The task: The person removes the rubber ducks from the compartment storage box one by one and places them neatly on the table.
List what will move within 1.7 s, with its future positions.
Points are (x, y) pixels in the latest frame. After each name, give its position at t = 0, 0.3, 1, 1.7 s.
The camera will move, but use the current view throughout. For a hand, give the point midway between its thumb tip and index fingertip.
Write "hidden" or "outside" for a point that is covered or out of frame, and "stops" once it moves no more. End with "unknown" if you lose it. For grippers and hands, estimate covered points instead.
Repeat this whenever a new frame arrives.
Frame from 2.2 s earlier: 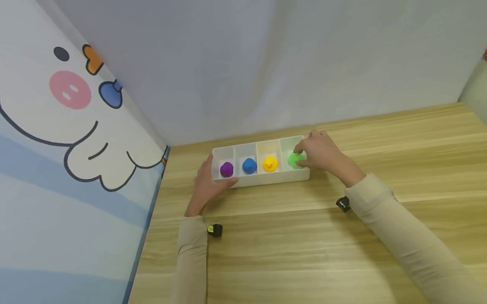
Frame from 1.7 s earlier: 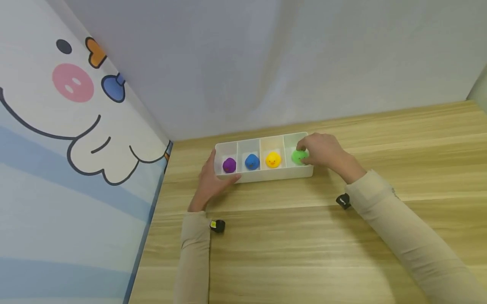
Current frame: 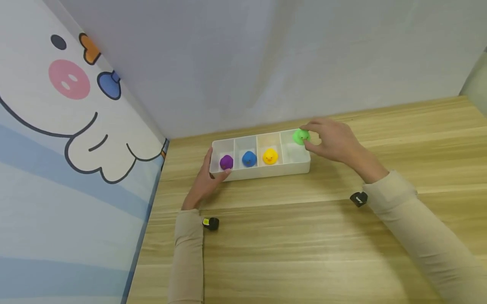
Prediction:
green rubber duck: (301, 136) (306, 136) (319, 132) (327, 133)
right hand: (297, 138) (301, 137) (314, 134) (320, 134)

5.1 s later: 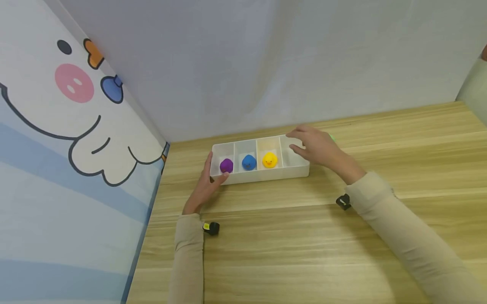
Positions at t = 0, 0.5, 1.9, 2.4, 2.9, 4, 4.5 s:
yellow rubber duck: (269, 160) (269, 160) (270, 156) (271, 157) (270, 157) (273, 144) (283, 139)
right hand: (283, 143) (274, 151) (265, 156) (266, 157) (265, 158) (270, 147) (278, 142)

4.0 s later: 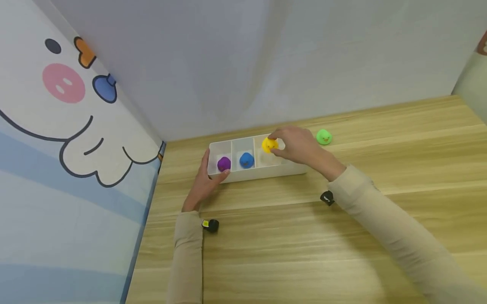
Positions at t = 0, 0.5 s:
yellow rubber duck: (269, 144) (279, 139)
right hand: (266, 147) (275, 142)

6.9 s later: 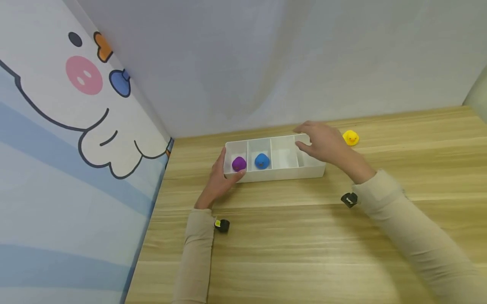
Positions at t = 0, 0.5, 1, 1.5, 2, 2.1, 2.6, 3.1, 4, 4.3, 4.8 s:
blue rubber duck: (262, 161) (262, 161) (262, 161) (262, 161) (262, 161) (263, 158) (263, 159) (262, 159) (261, 154) (260, 147) (273, 144)
right hand: (290, 139) (279, 146) (272, 149) (264, 152) (261, 155) (260, 156) (258, 156) (257, 157) (256, 154) (257, 149) (269, 145)

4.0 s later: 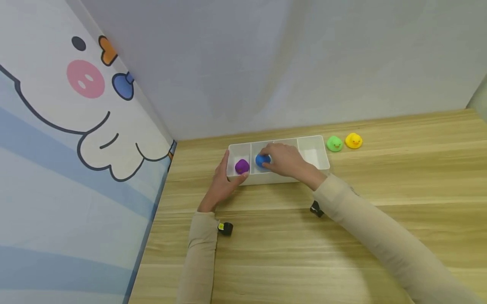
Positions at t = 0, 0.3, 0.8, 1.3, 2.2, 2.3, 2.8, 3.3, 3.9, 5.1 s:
blue rubber duck: (263, 160) (261, 153) (274, 150) (291, 147) (321, 139) (326, 138) (347, 134) (362, 132) (370, 134) (375, 143)
right hand: (257, 160) (257, 154) (270, 151) (287, 148) (316, 141) (320, 140) (339, 137) (354, 134) (362, 133) (367, 142)

